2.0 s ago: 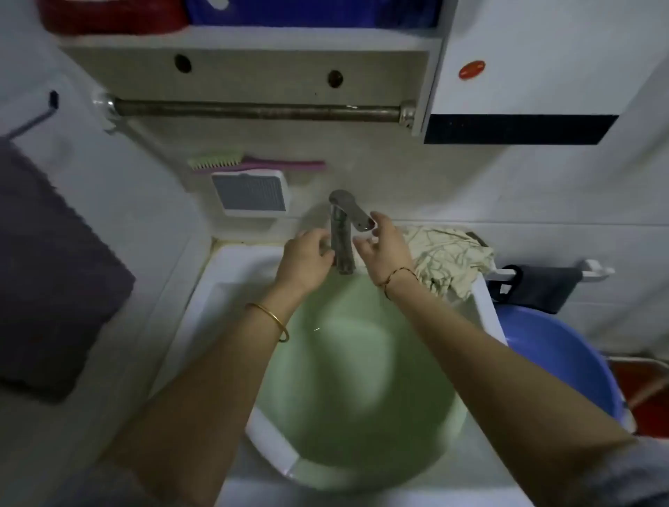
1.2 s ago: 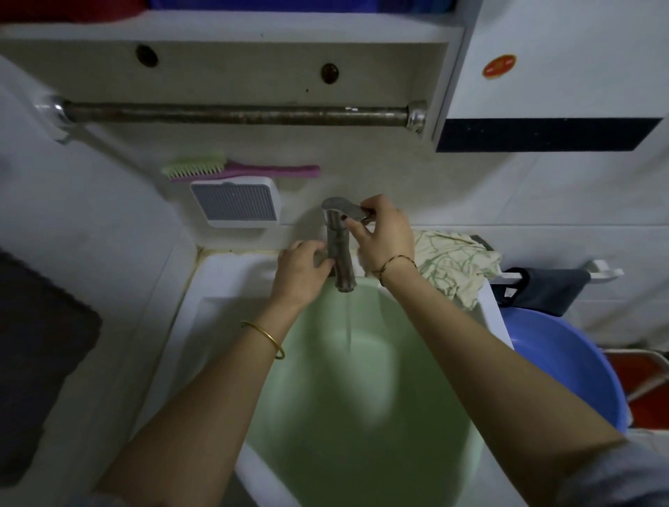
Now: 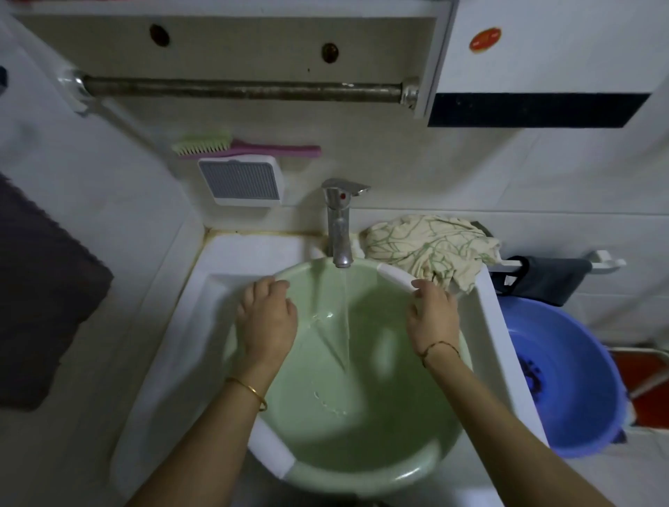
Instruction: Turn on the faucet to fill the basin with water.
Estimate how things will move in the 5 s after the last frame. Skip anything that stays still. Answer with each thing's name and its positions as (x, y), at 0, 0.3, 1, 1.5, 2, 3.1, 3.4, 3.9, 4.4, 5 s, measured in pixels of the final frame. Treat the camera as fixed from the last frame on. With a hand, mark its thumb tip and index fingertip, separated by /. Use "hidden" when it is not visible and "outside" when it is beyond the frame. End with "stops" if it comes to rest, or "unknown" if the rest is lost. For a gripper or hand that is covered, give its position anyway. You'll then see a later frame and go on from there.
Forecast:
left hand: (285, 309)/(283, 294) (276, 328)/(265, 298) (284, 324)/(263, 289) stops
right hand: (414, 306)/(415, 286) (412, 330)/(418, 305) (407, 322)/(419, 290) stops

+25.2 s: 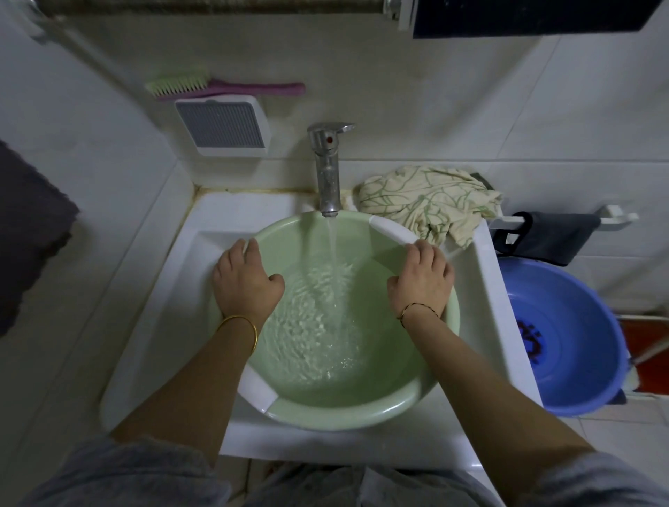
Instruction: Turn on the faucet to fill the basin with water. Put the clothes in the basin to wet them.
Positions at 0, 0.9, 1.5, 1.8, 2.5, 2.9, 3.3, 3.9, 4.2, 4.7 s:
cream garment with green pattern: (430, 202) (430, 202) (430, 202) (430, 202) (430, 202) (429, 197) (442, 157) (377, 275) (362, 287) (342, 288)
left hand: (272, 280)/(249, 243) (271, 281)/(249, 245) (272, 280)/(249, 243) (270, 279)/(247, 245) (277, 249)/(259, 219) (287, 248)/(280, 222) (288, 234)/(282, 206) (274, 255)/(282, 235) (321, 282)/(323, 262) (327, 286)/(321, 271)
right hand: (397, 278)/(413, 250) (397, 277)/(413, 251) (397, 279)/(412, 252) (385, 263)/(396, 224) (395, 187)/(392, 148) (431, 206)/(428, 192) (472, 166)/(470, 129) (331, 340)/(312, 323) (411, 248)/(401, 219) (360, 260)/(348, 248)

